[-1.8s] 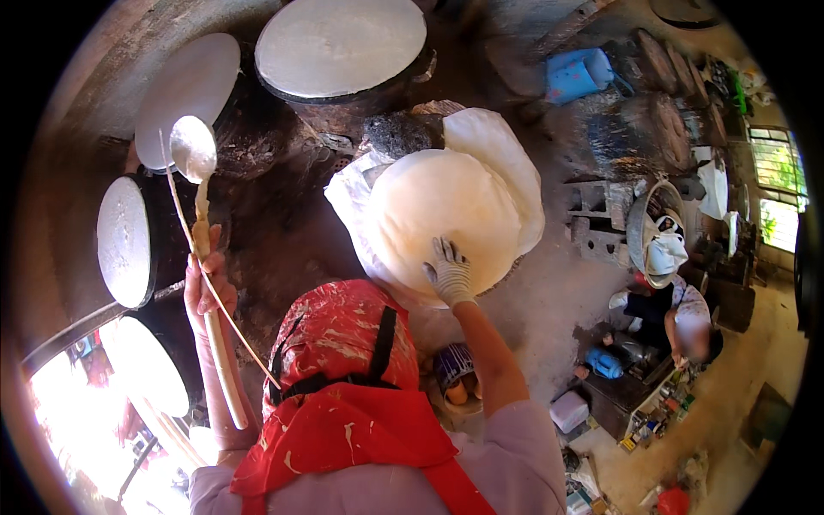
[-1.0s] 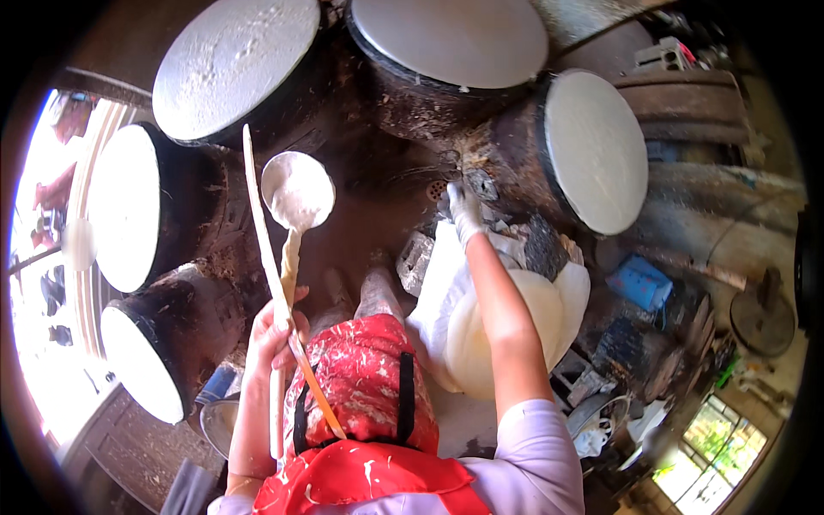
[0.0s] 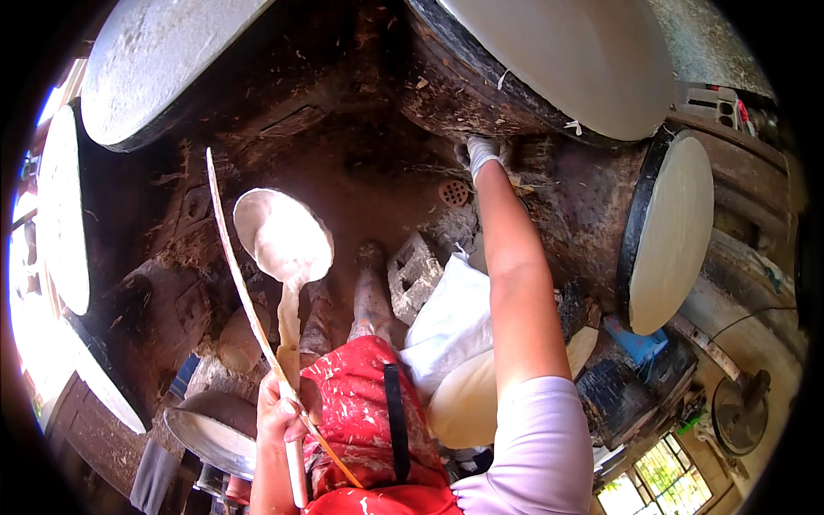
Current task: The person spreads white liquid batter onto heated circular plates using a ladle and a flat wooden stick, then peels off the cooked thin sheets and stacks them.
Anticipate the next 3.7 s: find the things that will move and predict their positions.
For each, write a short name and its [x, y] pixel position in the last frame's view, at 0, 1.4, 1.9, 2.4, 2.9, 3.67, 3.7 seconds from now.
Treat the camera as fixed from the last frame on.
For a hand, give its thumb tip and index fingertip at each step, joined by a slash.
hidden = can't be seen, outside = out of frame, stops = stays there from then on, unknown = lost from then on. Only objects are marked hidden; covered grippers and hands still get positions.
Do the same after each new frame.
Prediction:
long-handled ladle: [288, 328] [181, 408] [56, 412] hidden outside [217, 508] [222, 507]
flat wooden spreading stick: [257, 328] [152, 402] hidden hidden outside [508, 315] [635, 195]
left hand: [290, 404]/[308, 358] outside/[240, 413] unknown
right hand: [470, 132]/[466, 134] [597, 121]/[557, 143] [424, 3]/outside [590, 219]/[605, 200] [587, 143]/[582, 149] [496, 411]/[441, 358] [609, 292]/[561, 249]

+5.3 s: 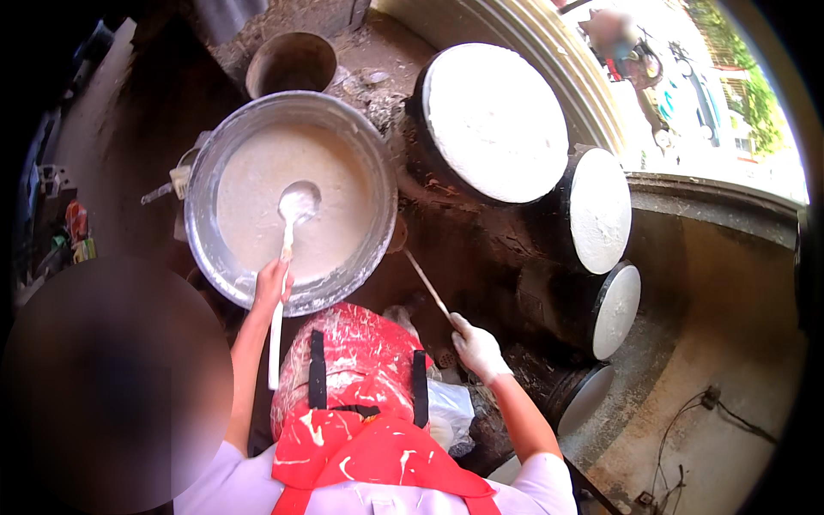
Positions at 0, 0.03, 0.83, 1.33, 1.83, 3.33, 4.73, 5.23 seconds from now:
long-handled ladle: [283, 270] [282, 267] [296, 299] [275, 271] [255, 288] [568, 423] [595, 390] [596, 384]
flat wooden spreading stick: [435, 296] [443, 294] [378, 308] [403, 292] [419, 287] [546, 440] [580, 412] [579, 414]
left hand: [283, 262]/[291, 265] [286, 256]/[292, 262] [293, 279]/[317, 276] [275, 254]/[289, 250] [257, 276]/[271, 272] [569, 432]/[574, 429] [597, 397]/[600, 392] [599, 391]/[598, 385]
right hand: [460, 334]/[453, 315] [462, 342]/[457, 321] [417, 380]/[419, 353] [418, 399]/[425, 370] [421, 392]/[425, 365] [527, 440]/[529, 443] [568, 417]/[566, 419] [562, 423]/[562, 423]

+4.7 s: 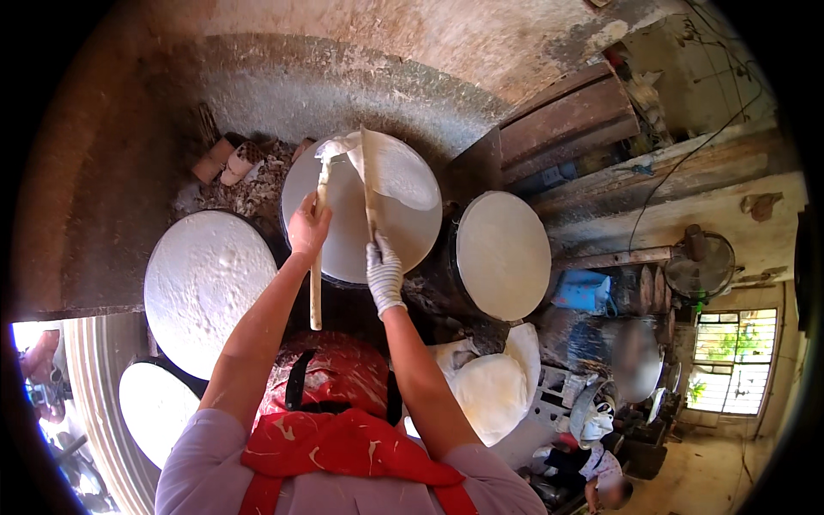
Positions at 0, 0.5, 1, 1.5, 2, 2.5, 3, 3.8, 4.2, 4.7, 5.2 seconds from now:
long-handled ladle: [318, 221] [306, 237] [296, 257] [300, 268] [284, 297] [296, 305] [300, 340] [272, 368] [287, 367] [310, 372] [332, 375]
flat wooden spreading stick: [369, 206] [373, 206] [400, 196] [403, 195] [399, 212] [407, 187] [398, 247] [338, 296] [327, 296] [419, 293] [393, 295]
left hand: [328, 210]/[320, 194] [315, 223]/[308, 217] [298, 252]/[298, 247] [301, 260]/[301, 257] [284, 289]/[288, 289] [295, 295]/[298, 295] [305, 330]/[306, 326] [269, 368]/[280, 350] [283, 368]/[294, 351] [307, 372]/[315, 354] [331, 378]/[335, 359]
right hand: [382, 244]/[389, 233] [396, 248]/[397, 236] [419, 240]/[417, 231] [421, 223]/[416, 214] [422, 221]/[415, 213] [434, 220]/[428, 212] [432, 283]/[431, 272] [338, 325]/[330, 318] [338, 327]/[329, 327] [428, 321]/[413, 328] [424, 321]/[419, 334]

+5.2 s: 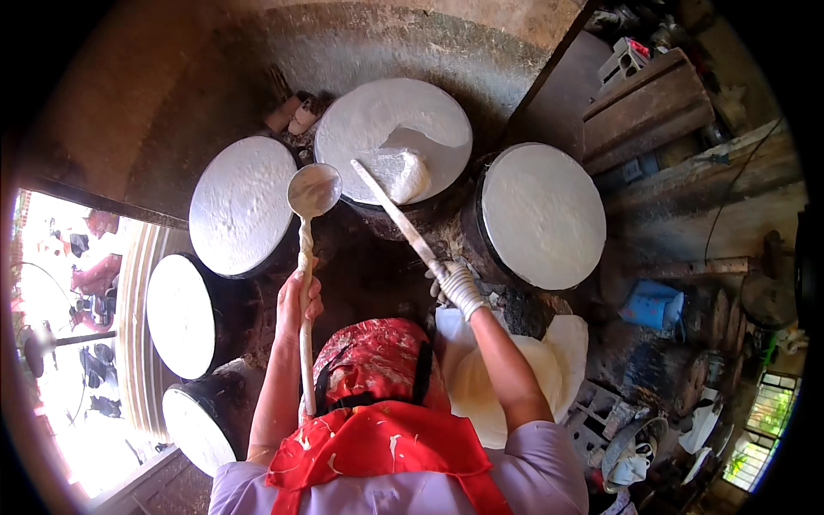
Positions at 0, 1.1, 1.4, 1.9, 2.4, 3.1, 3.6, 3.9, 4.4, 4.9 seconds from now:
long-handled ladle: [305, 274] [314, 273] [303, 270] [295, 264] [296, 261] [286, 230] [303, 207] [324, 186] [344, 202] [314, 162]
flat wooden spreading stick: [406, 228] [442, 225] [471, 191] [441, 179] [418, 171] [409, 185] [424, 184] [447, 181] [390, 213] [423, 205]
left hand: [300, 274]/[315, 263] [307, 274]/[325, 264] [296, 273]/[314, 263] [287, 266]/[308, 259] [287, 266]/[308, 258] [276, 238]/[301, 227] [304, 183]/[327, 181] [330, 161]/[344, 164] [353, 178]/[357, 186] [316, 130]/[335, 128]
right hand: [433, 261]/[430, 278] [465, 264]/[461, 282] [478, 208]/[472, 232] [445, 213]/[455, 192] [423, 210]/[432, 196] [418, 222]/[425, 209] [454, 218]/[451, 205] [460, 230]/[457, 219] [393, 236]/[387, 232] [412, 254]/[424, 237]

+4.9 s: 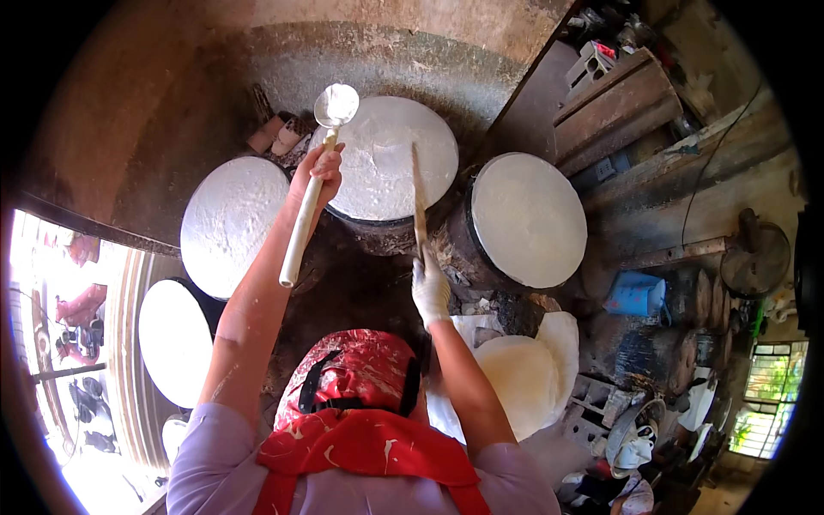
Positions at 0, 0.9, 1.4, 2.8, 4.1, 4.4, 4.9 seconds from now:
long-handled ladle: [317, 178] [281, 363] [244, 504] outside [284, 402] [301, 391] [307, 377]
flat wooden spreading stick: [420, 216] [278, 324] [240, 504] outside [289, 422] [302, 411] [305, 397]
thin round cooked sheet: [174, 439] [174, 439] [174, 439] [190, 483] [468, 397] stops
left hand: [318, 147]/[337, 145] [266, 353]/[281, 338] [245, 505]/[239, 489] outside [276, 410]/[288, 389] [291, 397]/[310, 381] [298, 387]/[313, 371]
right hand: [411, 263]/[422, 247] [316, 354]/[314, 359] [222, 423]/[220, 404] [172, 436]/[169, 424] [465, 431]/[466, 421] [428, 433]/[437, 414] [497, 339]/[509, 334]

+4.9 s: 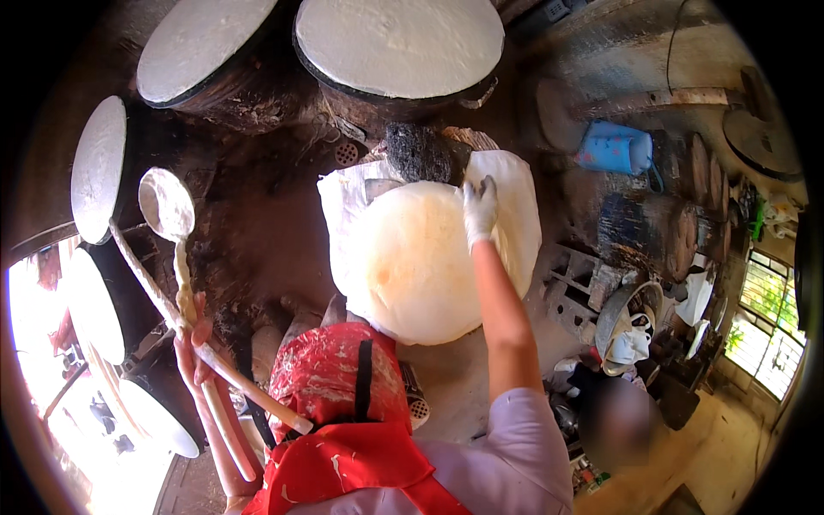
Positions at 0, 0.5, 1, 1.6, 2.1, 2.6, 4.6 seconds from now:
long-handled ladle: [187, 309] [173, 329] [169, 467] outside outside outside outside
flat wooden spreading stick: [193, 341] [177, 358] [179, 474] outside outside outside outside
dark grey wiping pad: hidden [485, 165] [169, 222] [117, 401] [214, 467] [227, 465] [144, 396]
left hand: [177, 330]/[195, 294] [168, 351]/[181, 318] [179, 481]/[172, 453] outside/[263, 513] outside outside outside/[258, 510]
right hand: [467, 183]/[484, 176] [500, 150]/[499, 145] [190, 250]/[191, 225] [133, 407]/[118, 400] [214, 460]/[213, 465] [226, 459]/[227, 465] [164, 398]/[142, 398]

